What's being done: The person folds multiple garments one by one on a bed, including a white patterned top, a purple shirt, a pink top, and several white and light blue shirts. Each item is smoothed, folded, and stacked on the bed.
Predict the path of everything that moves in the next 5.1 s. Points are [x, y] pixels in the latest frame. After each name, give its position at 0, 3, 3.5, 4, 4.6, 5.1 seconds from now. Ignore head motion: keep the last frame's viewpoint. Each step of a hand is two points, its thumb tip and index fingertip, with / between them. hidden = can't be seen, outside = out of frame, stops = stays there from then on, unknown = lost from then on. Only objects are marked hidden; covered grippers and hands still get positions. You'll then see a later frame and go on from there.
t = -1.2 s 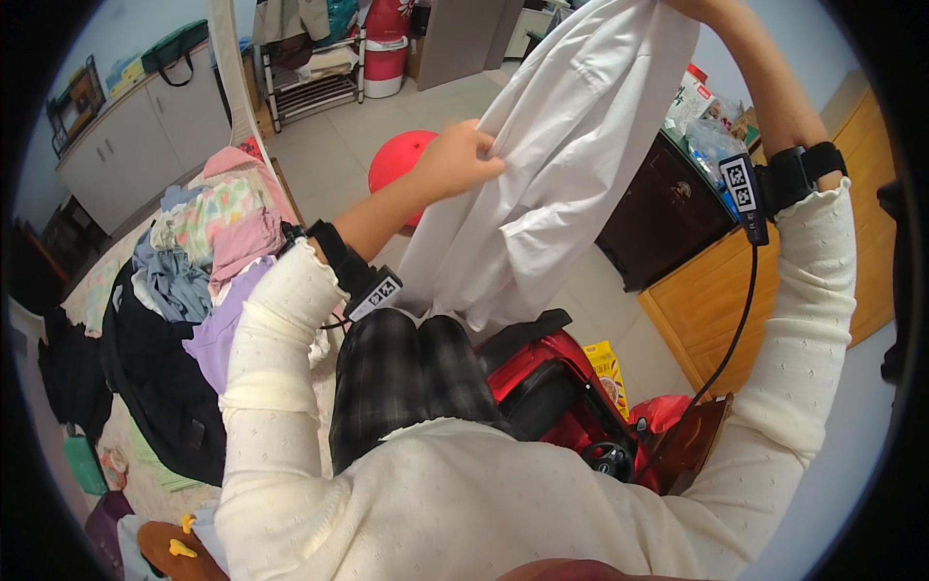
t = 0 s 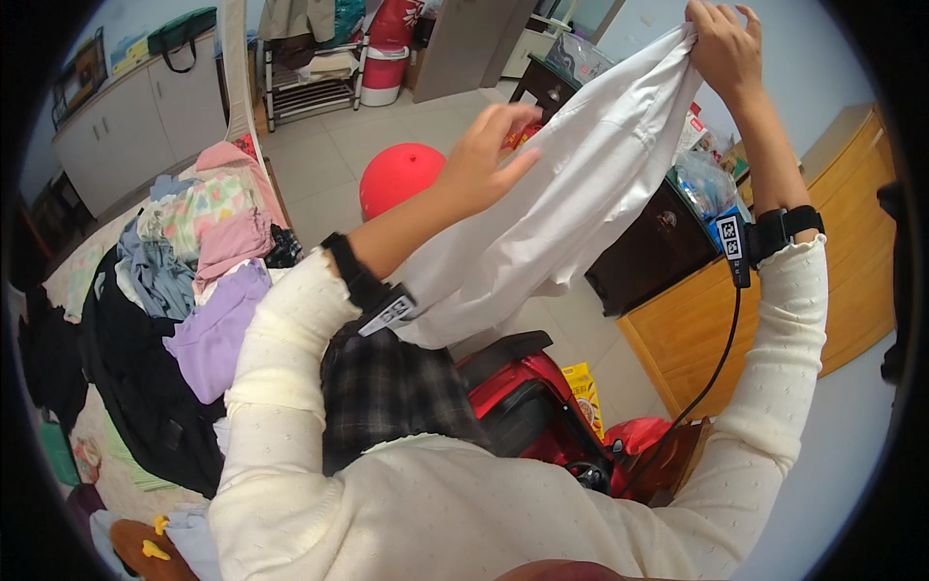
white shirt: [559, 196] [598, 223] [550, 182] [481, 162] [434, 164] [404, 199]
left hand: [540, 159]/[540, 140] [452, 311]/[456, 298] [270, 147]/[262, 144] [174, 60]/[167, 57] [155, 86]/[152, 81] [85, 142]/[80, 137]

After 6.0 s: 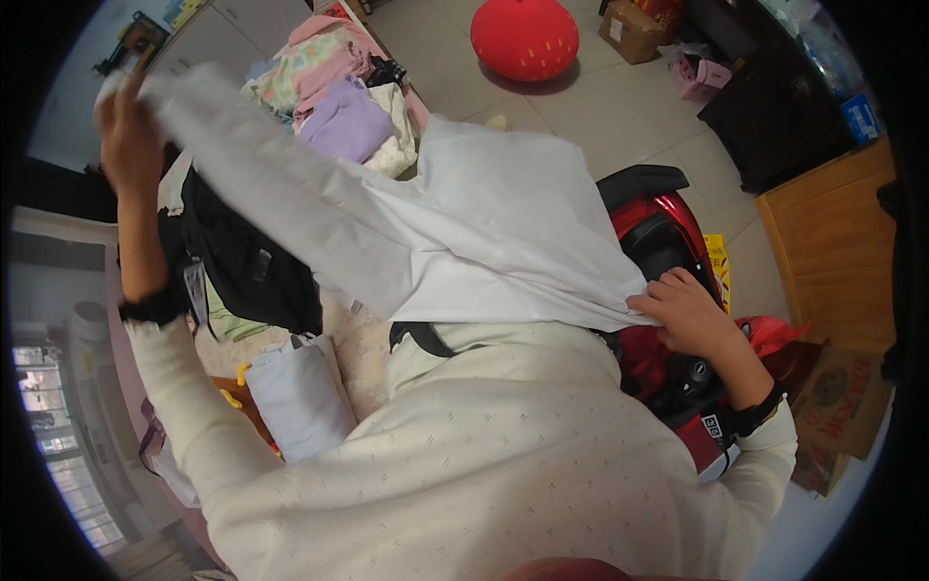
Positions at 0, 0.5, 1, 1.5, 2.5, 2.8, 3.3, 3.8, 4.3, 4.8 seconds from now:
white shirt: [457, 232] [419, 209] [397, 240] [398, 238] [542, 226] [533, 231] [523, 247] [530, 233] [502, 193] [519, 238]
left hand: [138, 103]/[142, 75] [57, 169]/[66, 144] [129, 278]/[125, 266] [140, 279]/[140, 261] [480, 291]/[506, 237] [480, 254]/[491, 204] [471, 307]/[506, 244] [422, 244]/[469, 234] [444, 243]/[435, 194] [446, 241]/[450, 242]
right hand: [657, 330]/[638, 311] [479, 288]/[466, 253] [375, 284]/[382, 252] [416, 349]/[391, 322] [691, 216]/[668, 199] [634, 217]/[632, 205] [652, 317]/[631, 287] [680, 193]/[661, 184] [584, 189]/[575, 175] [607, 257]/[592, 243]

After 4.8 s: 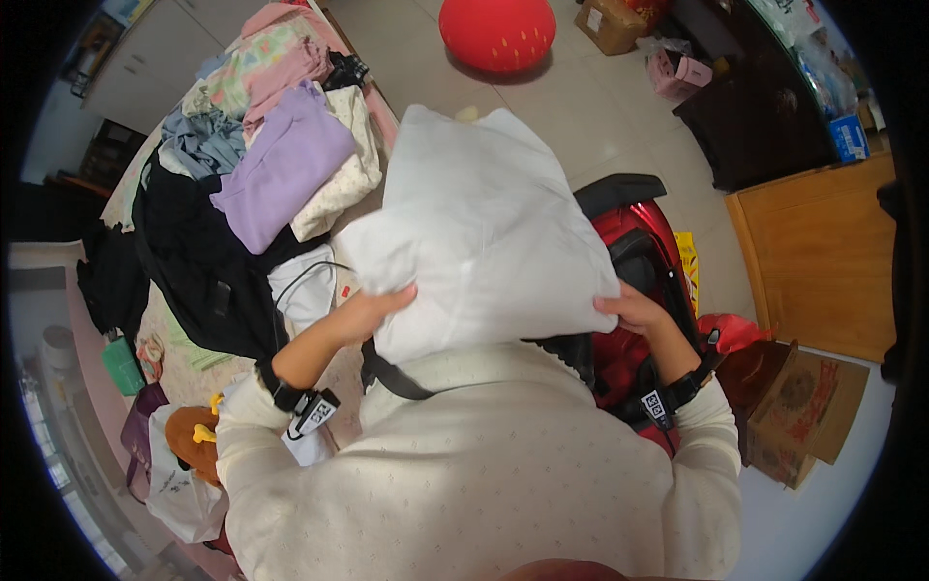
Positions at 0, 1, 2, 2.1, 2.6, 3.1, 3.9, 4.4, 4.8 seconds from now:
white shirt: [486, 244] [484, 234] [476, 222] [485, 220] [245, 341] [285, 430] stops
black jacket: [196, 261] [196, 261] [196, 261] [196, 261] [196, 261] [196, 261] [188, 252] [105, 292] [48, 249]
left hand: [418, 286]/[421, 278] [401, 293]/[410, 273] [402, 218]/[417, 220] [399, 225]/[421, 219] [248, 484]/[249, 459] [242, 392]/[211, 390] [157, 295]/[151, 284] unknown
right hand: [587, 295]/[570, 271] [580, 275]/[575, 250] [563, 225]/[553, 230] [580, 223]/[559, 217] [218, 250]/[220, 240] [269, 260]/[270, 254] [323, 200]/[286, 194] [311, 214]/[268, 189] unknown

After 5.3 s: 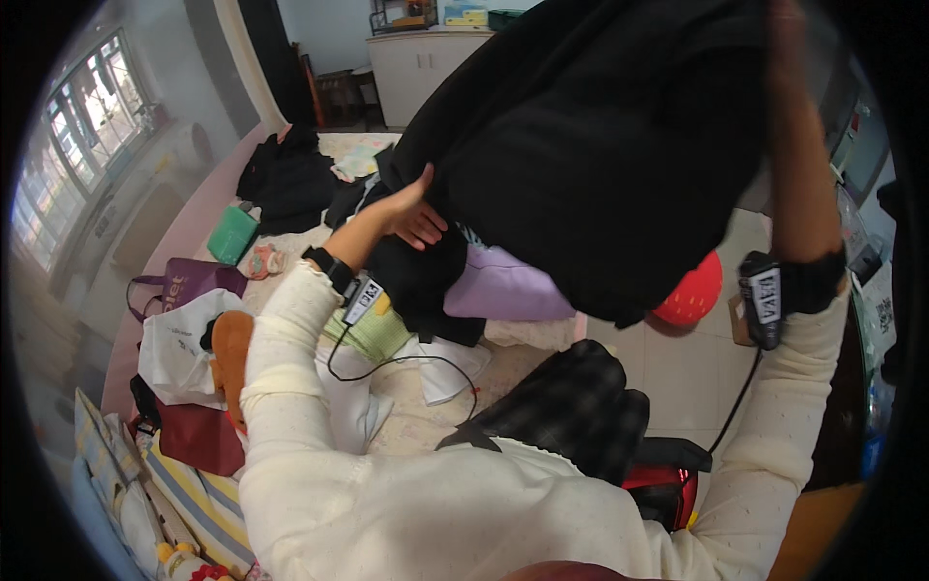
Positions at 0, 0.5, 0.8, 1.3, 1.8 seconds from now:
black jacket: [595, 160] [814, 294] [830, 368] [796, 278] [742, 295]
left hand: [433, 164]/[444, 227] [693, 66]/[700, 80] [846, 194]/[826, 217] [839, 170]/[834, 170] [815, 254]/[833, 181]

